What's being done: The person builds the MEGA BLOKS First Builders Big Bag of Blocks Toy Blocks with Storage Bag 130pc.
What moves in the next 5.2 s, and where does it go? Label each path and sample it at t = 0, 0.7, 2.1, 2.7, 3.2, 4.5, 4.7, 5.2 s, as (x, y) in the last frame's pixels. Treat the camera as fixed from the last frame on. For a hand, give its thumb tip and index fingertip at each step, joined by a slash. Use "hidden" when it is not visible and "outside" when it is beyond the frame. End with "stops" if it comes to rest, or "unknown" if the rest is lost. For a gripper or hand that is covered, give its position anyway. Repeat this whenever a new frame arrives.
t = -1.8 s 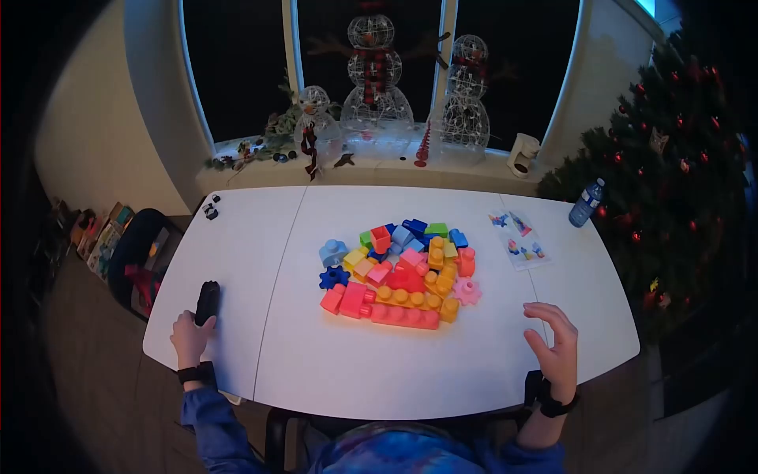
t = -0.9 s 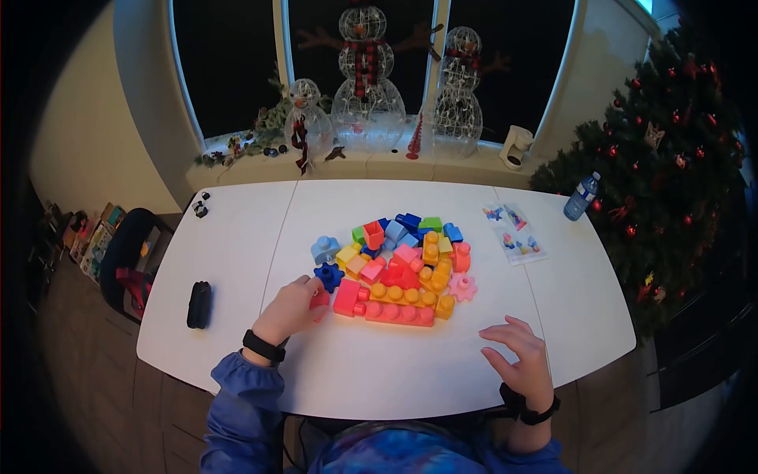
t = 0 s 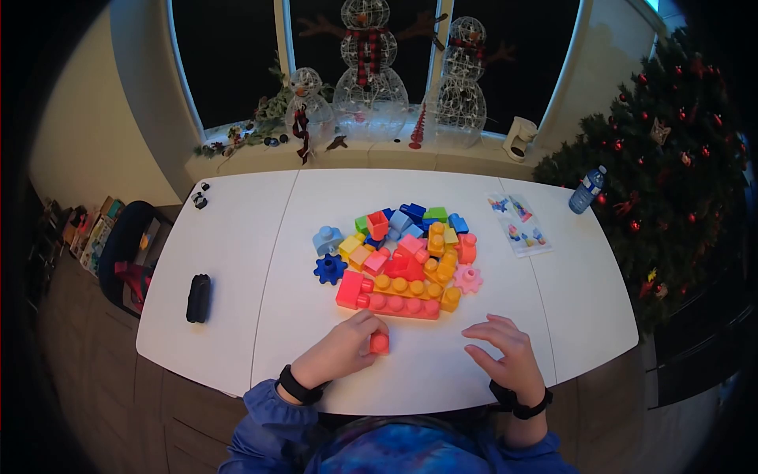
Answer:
small pink one-stud block: (377, 261) (383, 256) (400, 341) stops
small pink one-stud block: (411, 246) (411, 246) (411, 246) (413, 246) (427, 242) (424, 341) stops
left hand: (374, 357)/(385, 334) (386, 265)/(375, 254) (389, 355)/(389, 331) (395, 353)/(393, 332) (395, 355)/(395, 335) (391, 346)/(379, 314) (382, 338)/(369, 313) (376, 336)/(363, 315)
right hand: (466, 349)/(467, 335) (444, 351)/(442, 336) (399, 353)/(399, 334) (412, 255)/(420, 234) (421, 255)/(426, 230) (414, 272)/(410, 240) (390, 234)/(371, 217) (386, 227)/(373, 214)

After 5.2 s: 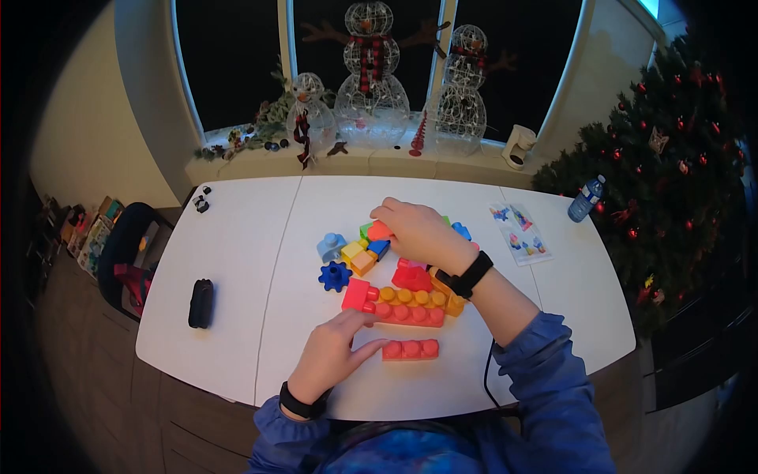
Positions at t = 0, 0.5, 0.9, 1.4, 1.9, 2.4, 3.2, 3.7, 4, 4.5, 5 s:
small pink one-stud block: (380, 231) (467, 321) (451, 345) stops
red sloped block: (411, 277) (411, 277) (411, 277) (411, 277) (411, 277) (407, 274) (402, 333) (378, 370) (379, 366) stops
left hand: (384, 343)/(371, 323) (395, 364)/(390, 329) (403, 363)/(402, 337) (400, 358)/(400, 339) (392, 338)/(379, 320) (385, 338)/(374, 324) (382, 344)/(396, 323) (372, 383)/(374, 363) (386, 377)/(383, 333) (393, 377)/(394, 336) (349, 318)/(364, 280)
right hand: (393, 236)/(380, 223) (469, 336)/(469, 308) (453, 356)/(450, 337) (439, 358)/(442, 339) (444, 308)/(450, 285) (415, 283)/(416, 265) (419, 318)/(413, 306) (453, 334)/(455, 323) (451, 356)/(452, 329) (442, 360)/(440, 337) (445, 355)/(445, 331)

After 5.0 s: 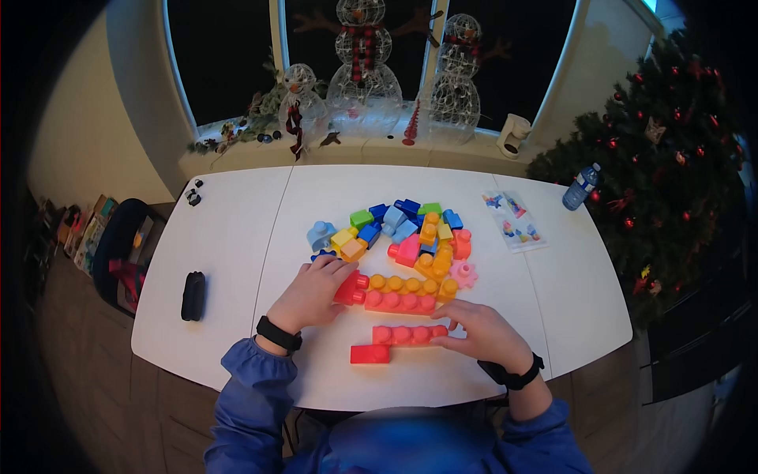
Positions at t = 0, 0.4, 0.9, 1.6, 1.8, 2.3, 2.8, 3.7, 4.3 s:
red two-stud block: (352, 289) (361, 295) (407, 343) stops
red sloped block: (405, 251) (405, 251) (405, 251) (405, 251) (405, 251) (409, 246) (409, 250) (448, 320) (448, 352)
left hand: (339, 307)/(353, 268) (353, 320)/(361, 275) (385, 364)/(391, 305) (378, 365)/(385, 322) (384, 358)/(387, 315) (413, 261)/(391, 240) (409, 265)/(386, 252) (412, 351)/(417, 298) (381, 367)/(379, 326)
right hand: (436, 343)/(436, 319) (427, 326)/(427, 297) (435, 346)/(432, 324) (418, 366)/(425, 344) (417, 364)/(424, 343) (432, 339)/(442, 326) (438, 336)/(447, 324) (453, 336)/(454, 309) (456, 362)/(457, 345)

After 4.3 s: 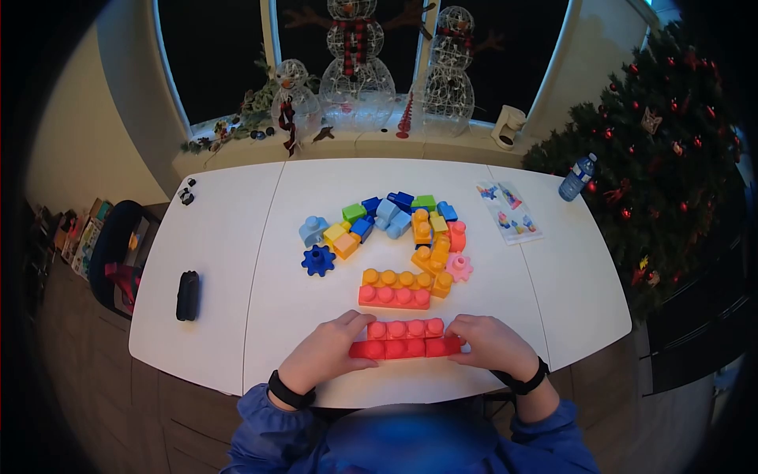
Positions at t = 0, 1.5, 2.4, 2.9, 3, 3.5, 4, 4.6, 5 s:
red sloped block: (368, 350) (366, 329) stops
red sloped block: (444, 346) (445, 328) stops
long yellow four-stud block: (397, 280) (397, 280) (405, 313) stops
long pink four-stud block: (394, 297) (394, 297) (394, 297) (394, 297) (394, 297) (396, 296) (405, 276) (404, 336) (403, 337)
left hand: (375, 363)/(373, 321) (365, 329)/(355, 302) (368, 327)/(372, 305) (368, 326)/(370, 307) (368, 326)/(370, 307) (369, 326)/(370, 307) (361, 309)/(355, 276) (367, 350)/(370, 331) (370, 350)/(373, 333)
right hand: (452, 357)/(453, 339) (427, 287)/(424, 279) (442, 320)/(435, 304) (439, 321)/(432, 307) (438, 322)/(432, 307) (422, 302)/(421, 291) (437, 283)/(436, 268) (440, 343)/(437, 326) (439, 345)/(440, 337)

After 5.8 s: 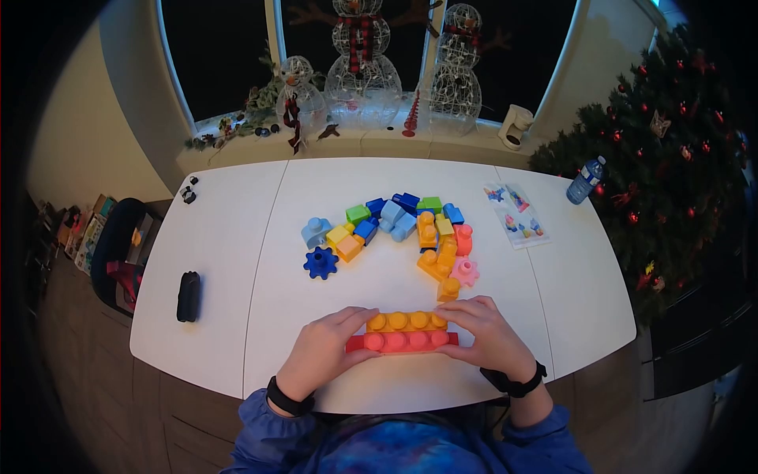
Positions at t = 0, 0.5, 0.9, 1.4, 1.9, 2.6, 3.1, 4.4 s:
small yellow one-stud block: (349, 248) (349, 248) (356, 243) (364, 291) (374, 317) stops
yellow two-stud block: (434, 265) (434, 265) (434, 265) (434, 265) (434, 265) (434, 265) (432, 267) (397, 327)
left hand: (378, 353)/(376, 314) (376, 346)/(370, 311) (356, 247)/(351, 237) (359, 307)/(358, 273) (362, 339)/(379, 306) (380, 356)/(380, 305) stops
right hand: (442, 351)/(436, 315) (441, 351)/(436, 316) (441, 350)/(436, 313) (441, 350)/(435, 315) (442, 350)/(435, 316) (452, 287)/(453, 275) (439, 273)/(444, 263) (409, 316)/(420, 297)

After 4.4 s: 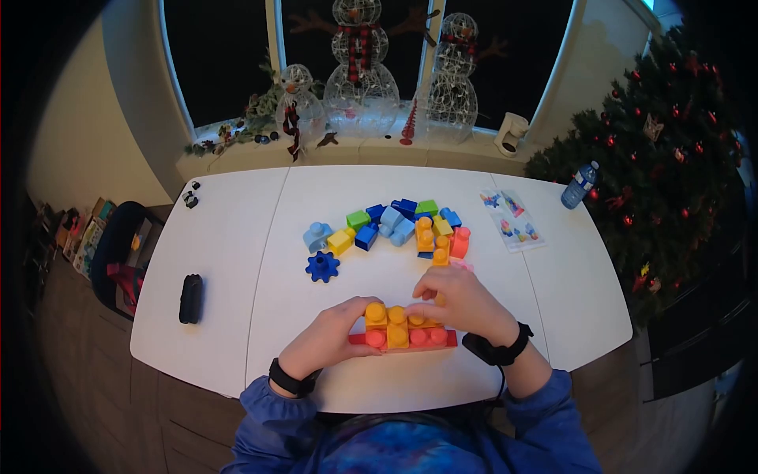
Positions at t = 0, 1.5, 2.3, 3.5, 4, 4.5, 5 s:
yellow two-stud block: (425, 235) (432, 282) (420, 324) stops
yellow two-stud block: (442, 250) (442, 250) (442, 250) (442, 250) (442, 250) (442, 249) (420, 283)
right hand: (409, 315)/(420, 297) (428, 310)/(427, 263) (418, 351)/(413, 306) (439, 323)/(430, 297) (437, 303)/(431, 278) (440, 260)/(442, 245) (437, 300)/(427, 278)

